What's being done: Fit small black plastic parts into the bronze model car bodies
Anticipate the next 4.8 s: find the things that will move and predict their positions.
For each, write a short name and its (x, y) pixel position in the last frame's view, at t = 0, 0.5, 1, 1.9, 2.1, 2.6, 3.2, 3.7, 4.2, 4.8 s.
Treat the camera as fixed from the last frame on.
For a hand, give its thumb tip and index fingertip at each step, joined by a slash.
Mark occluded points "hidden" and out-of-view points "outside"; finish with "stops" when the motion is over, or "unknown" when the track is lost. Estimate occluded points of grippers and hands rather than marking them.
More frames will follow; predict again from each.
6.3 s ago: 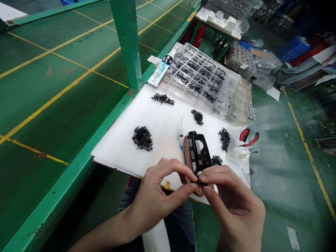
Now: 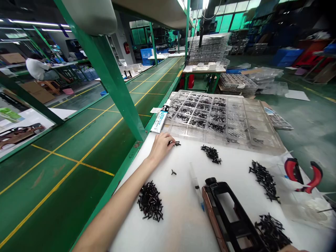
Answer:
small black plastic part: (173, 172) hidden hidden (173, 172) (183, 173) (223, 175) (224, 168) (223, 179) (229, 179) (229, 178)
small black plastic part: hidden (204, 159) (215, 175) (185, 136) (185, 137) (207, 160) (218, 181) (220, 182) (223, 179) (223, 180)
left hand: (177, 142)/(175, 143) (206, 156)/(202, 155) (220, 173)/(214, 170) (186, 137)/(182, 135) (189, 139)/(184, 137) (212, 162)/(207, 159) (222, 188)/(221, 183) (222, 187)/(222, 182) (225, 183)/(225, 180) (223, 183)/(227, 180)

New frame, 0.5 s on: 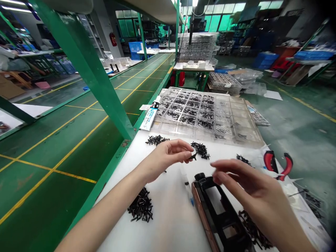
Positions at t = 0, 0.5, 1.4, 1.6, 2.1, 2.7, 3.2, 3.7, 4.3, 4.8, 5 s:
small black plastic part: hidden hidden (164, 171) (173, 171) (211, 171) (212, 164) (211, 174) (216, 175) (216, 174) (215, 173) (214, 172)
small black plastic part: (193, 156) (203, 172) (174, 134) (174, 135) (195, 157) (206, 177) (208, 178) (211, 175) (211, 177) (209, 176) (208, 175)
left hand: (195, 153)/(191, 152) (208, 169)/(202, 166) (175, 134)/(171, 133) (178, 136)/(173, 134) (200, 159)/(195, 156) (210, 184)/(209, 179) (210, 183)/(209, 178) (213, 179)/(213, 176) (211, 179)/(214, 176) (210, 174)/(211, 174) (208, 173)/(208, 173)
right hand: (217, 177)/(212, 170) (206, 172)/(204, 170) (168, 170)/(165, 171) (169, 169)/(165, 174) (211, 167)/(208, 167) (212, 161)/(208, 155) (212, 172)/(208, 172) (218, 175)/(220, 175) (222, 177)/(223, 177) (219, 176)/(220, 175) (219, 176)/(219, 175)

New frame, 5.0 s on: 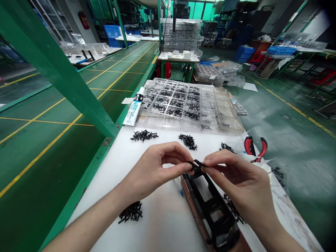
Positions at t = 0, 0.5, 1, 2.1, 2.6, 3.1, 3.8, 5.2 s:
bronze model car body: (214, 212) (214, 212) (214, 212) (214, 212) (214, 212) (214, 212) (214, 212) (211, 226)
clear syringe with blue tip: (180, 188) (180, 188) (180, 188) (180, 188) (180, 188) (159, 191) outside (303, 217)
left hand: (194, 166)/(194, 166) (195, 169)/(193, 159) (192, 169)/(198, 167) (161, 139)/(160, 135) (153, 158)/(156, 151) (168, 170)/(163, 166) outside outside/(230, 249)
right hand: (205, 167)/(205, 166) (204, 168)/(204, 168) (202, 169)/(202, 170) (274, 196)/(266, 188) outside/(288, 245) outside outside/(324, 223) outside

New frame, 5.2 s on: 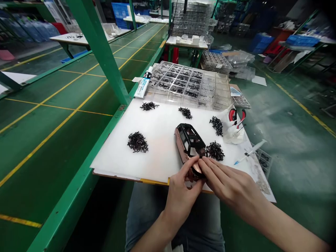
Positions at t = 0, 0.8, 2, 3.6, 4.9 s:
bronze model car body: (190, 150) (184, 149) (189, 134) (188, 187) (183, 166)
left hand: (203, 179)/(199, 157) (179, 169)/(169, 150) (186, 142)/(185, 109) (185, 159)/(171, 177) (180, 194)/(181, 174)
right hand: (214, 175)/(199, 164) (191, 165)/(184, 162) (191, 138)/(193, 119) (197, 170)/(180, 167) (207, 193)/(202, 180)

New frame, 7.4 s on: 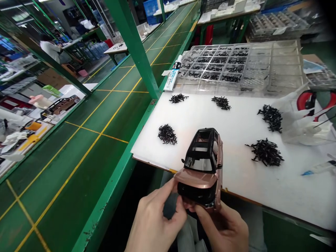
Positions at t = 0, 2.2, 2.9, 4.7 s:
bronze model car body: (202, 168) (211, 167) (223, 170) hidden
left hand: (177, 196)/(187, 186) (183, 185)/(189, 188) (236, 207)/(226, 185) unknown

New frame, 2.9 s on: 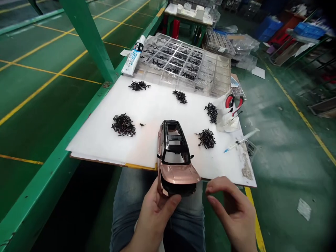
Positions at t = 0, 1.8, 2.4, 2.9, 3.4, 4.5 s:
bronze model car body: (175, 158) hidden (181, 144) (170, 140) stops
small black plastic part: (142, 125) (142, 125) (142, 125) (142, 126) (172, 157) (197, 198)

